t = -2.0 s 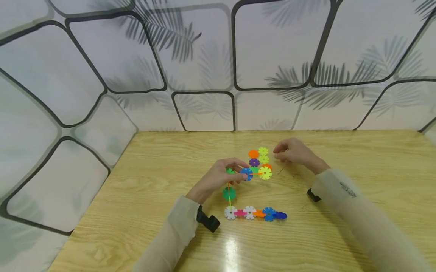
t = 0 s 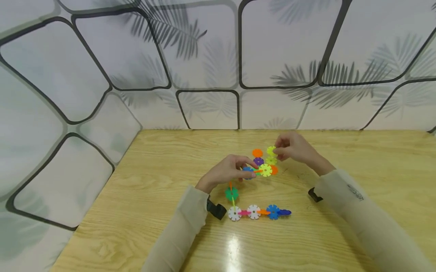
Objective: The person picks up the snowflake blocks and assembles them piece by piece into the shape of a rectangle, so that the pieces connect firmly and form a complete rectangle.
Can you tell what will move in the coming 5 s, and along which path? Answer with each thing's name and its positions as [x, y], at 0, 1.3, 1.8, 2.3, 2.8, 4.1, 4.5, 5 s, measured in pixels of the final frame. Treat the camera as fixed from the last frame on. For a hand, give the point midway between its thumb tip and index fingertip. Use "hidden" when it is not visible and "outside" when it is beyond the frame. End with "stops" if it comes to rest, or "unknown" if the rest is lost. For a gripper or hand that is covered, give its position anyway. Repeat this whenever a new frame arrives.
multicolored snowflake block assembly: [232, 194] [231, 198] [232, 197] [232, 195] [234, 197] [235, 199] [234, 202] [232, 203]
yellow snowflake block: [272, 151] [274, 170] [274, 171] [275, 169] [273, 170] [275, 171] [272, 174] [271, 174]
right hand: [273, 151] [276, 172] [277, 174] [277, 171] [277, 171] [269, 161] stops

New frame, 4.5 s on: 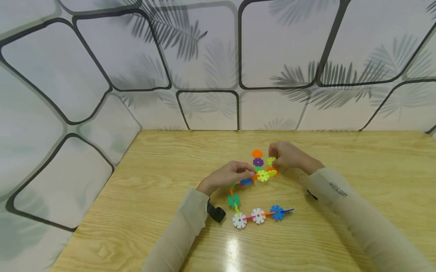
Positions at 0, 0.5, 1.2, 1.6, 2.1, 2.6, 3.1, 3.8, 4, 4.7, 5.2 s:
multicolored snowflake block assembly: [234, 201] [231, 204] [233, 203] [233, 203] [232, 204] [235, 208] [232, 209] [232, 209] [229, 210] [232, 209] [235, 205]
yellow snowflake block: [272, 173] [271, 173] [271, 172] [270, 172] [270, 171] [268, 174] [267, 175] [266, 176] [265, 176] [263, 172] [267, 175]
yellow snowflake block: [271, 161] [272, 161] [275, 162] [279, 165] [280, 168] [277, 171] [275, 174] [273, 176] [273, 174] [271, 170] [275, 174]
orange snowflake block: [273, 171] [273, 171] [273, 171] [273, 171] [273, 171] [273, 171] [273, 171] [273, 171] [274, 172] [276, 176] [289, 176]
right hand: [271, 162] [271, 160] [274, 160] [276, 162] [278, 166] [275, 168] [274, 171] [272, 173] [271, 168] [276, 175] [287, 178]

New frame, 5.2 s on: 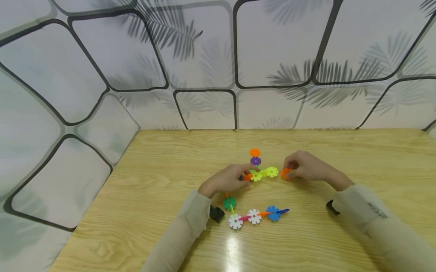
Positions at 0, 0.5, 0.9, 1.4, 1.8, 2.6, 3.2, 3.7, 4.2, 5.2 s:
multicolored snowflake block assembly: [230, 203] [230, 200] [230, 200] [229, 197] [229, 198] [230, 196] [229, 195] [228, 197] [236, 219] [232, 222]
yellow snowflake block: [264, 173] [266, 175] [266, 175] [266, 174] [266, 173] [266, 171] [266, 172] [265, 174] [265, 176] [258, 182]
yellow snowflake block: [272, 172] [274, 175] [274, 175] [273, 173] [273, 173] [273, 171] [273, 171] [273, 173] [272, 175] [264, 179]
orange snowflake block: [285, 174] [289, 172] [296, 189] [298, 203] [298, 206] [298, 204] [295, 203] [293, 204] [292, 208] [292, 208]
left hand: [256, 178] [260, 190] [271, 215] [273, 210] [275, 210] [277, 210] [276, 210] [277, 212] [268, 196] [255, 184]
right hand: [284, 176] [288, 176] [291, 186] [294, 201] [294, 203] [294, 202] [291, 202] [289, 202] [292, 189] [256, 154]

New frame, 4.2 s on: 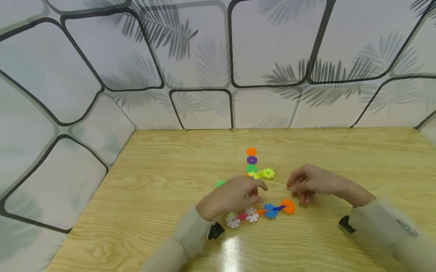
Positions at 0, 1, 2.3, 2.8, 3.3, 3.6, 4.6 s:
multicolored snowflake block assembly: [232, 218] [228, 221] [262, 252] [261, 250] [265, 251] [267, 250] [269, 252]
yellow snowflake block: [261, 175] [254, 181] [251, 194] [249, 190] [251, 190] stops
yellow snowflake block: [268, 174] [261, 178] [252, 187] [250, 181] [252, 181] stops
orange snowflake block: [287, 206] [288, 206] [291, 196] [291, 195] [294, 198] hidden hidden
orange snowflake block: [251, 152] [250, 153] [278, 168] [267, 176] [263, 180] stops
left hand: [264, 195] [251, 182] [252, 186] stops
right hand: [288, 188] [252, 153] [278, 167] [270, 178] [265, 184] stops

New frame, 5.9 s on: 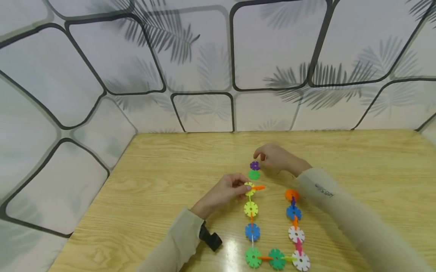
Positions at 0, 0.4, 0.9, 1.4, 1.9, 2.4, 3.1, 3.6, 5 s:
yellow snowflake block: [249, 189] [249, 189] [248, 186] [247, 186] [246, 184] [245, 184] [246, 186] [246, 187] [242, 184]
purple snowflake block: [255, 165] [256, 165] [259, 163] [265, 164] [269, 173] [269, 180] [266, 182] [265, 186] [262, 184]
right hand: [258, 161] [258, 165] [259, 161] [263, 162] [267, 171] [266, 177] [265, 179] [264, 184] [256, 169]

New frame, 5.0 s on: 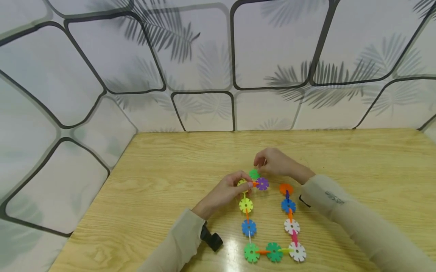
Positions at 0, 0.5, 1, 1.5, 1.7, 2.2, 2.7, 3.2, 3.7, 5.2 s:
green snowflake block: [254, 175] [254, 173] [256, 172] [258, 172] [259, 171] [267, 175] [267, 180] [266, 183] [263, 184] [269, 187]
right hand: [257, 169] [253, 174] [257, 172] [258, 172] [260, 172] [268, 176] [270, 182] [268, 185] [266, 186] [278, 181]

